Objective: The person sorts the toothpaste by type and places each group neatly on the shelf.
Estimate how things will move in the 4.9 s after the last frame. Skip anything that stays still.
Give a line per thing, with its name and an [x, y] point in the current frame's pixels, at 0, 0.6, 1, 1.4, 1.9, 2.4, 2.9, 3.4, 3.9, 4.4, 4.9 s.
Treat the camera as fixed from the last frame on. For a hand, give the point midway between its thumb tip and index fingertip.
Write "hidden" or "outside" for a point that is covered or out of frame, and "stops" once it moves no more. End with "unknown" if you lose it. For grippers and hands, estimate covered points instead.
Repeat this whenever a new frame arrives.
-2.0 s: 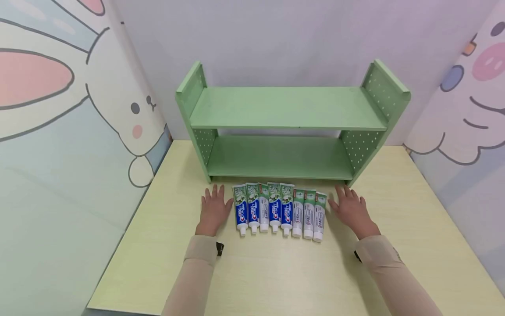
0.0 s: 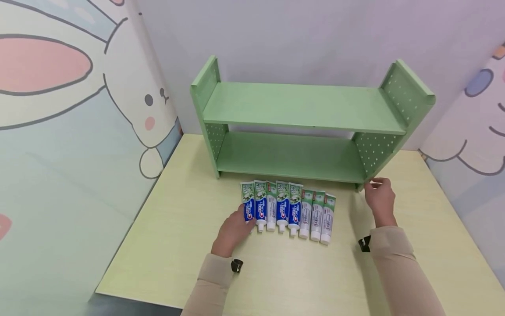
blue and green Crest toothpaste tube: [249, 207] [249, 207] [249, 207] [249, 207] [249, 207] [248, 207] [247, 206] [245, 206] [243, 204] [242, 200] [244, 197]
left hand: [248, 214] [248, 214] [248, 213] [249, 213] [249, 214] [248, 212] [245, 211] [244, 211] [240, 210] stops

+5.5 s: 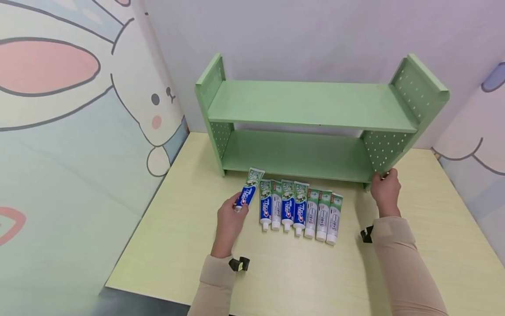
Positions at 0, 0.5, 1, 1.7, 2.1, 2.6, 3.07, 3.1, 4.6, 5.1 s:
blue and green Crest toothpaste tube: [249, 190] [249, 185] [248, 178] [247, 170] [245, 165] [243, 160] [244, 157] [244, 157] [246, 151] [246, 151]
left hand: [243, 200] [243, 194] [242, 186] [241, 177] [239, 171] [237, 165] [239, 162] [239, 162] [241, 156] [242, 157]

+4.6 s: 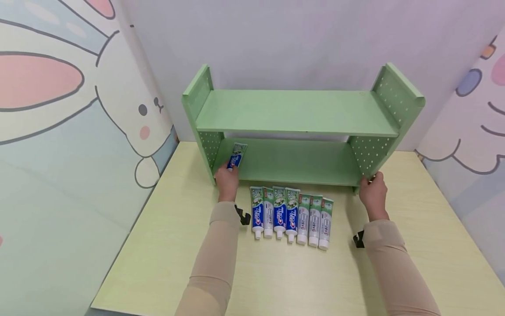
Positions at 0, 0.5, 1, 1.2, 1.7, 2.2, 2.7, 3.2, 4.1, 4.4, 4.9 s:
left hand: [232, 163] [233, 165] [233, 165] [233, 165] [232, 167] [232, 169] [231, 174] [232, 180] [243, 197] [247, 200] [251, 203]

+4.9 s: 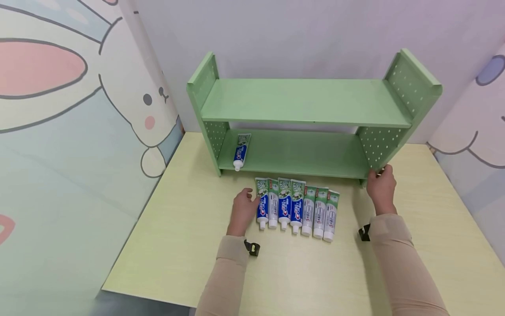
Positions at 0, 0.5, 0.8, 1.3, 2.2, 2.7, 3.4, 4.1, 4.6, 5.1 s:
left hand: [256, 195] [257, 199] [259, 200] [262, 202] [263, 204] [262, 202] [258, 201] [258, 199] [259, 198] [260, 195]

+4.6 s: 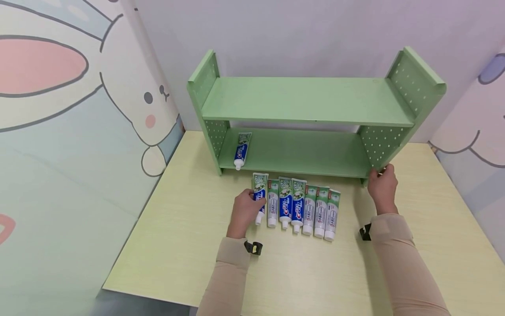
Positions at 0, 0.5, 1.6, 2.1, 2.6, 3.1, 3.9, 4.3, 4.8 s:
blue and green Crest toothpaste tube: [260, 198] [260, 195] [265, 180] [266, 174] [267, 166] [267, 162] [267, 156] stops
left hand: [259, 197] [261, 195] [266, 180] [266, 172] [267, 165] [266, 160] [266, 154] stops

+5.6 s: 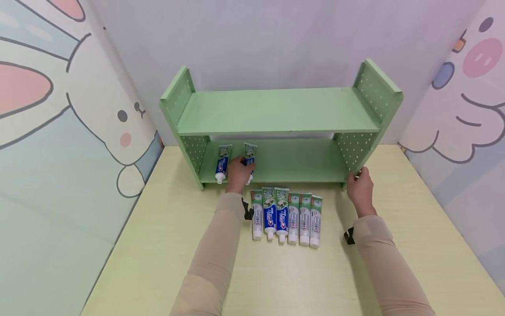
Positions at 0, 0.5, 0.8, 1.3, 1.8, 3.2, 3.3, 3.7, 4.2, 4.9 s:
left hand: [248, 160] [248, 159] [247, 159] [248, 161] [246, 168] [256, 217] stops

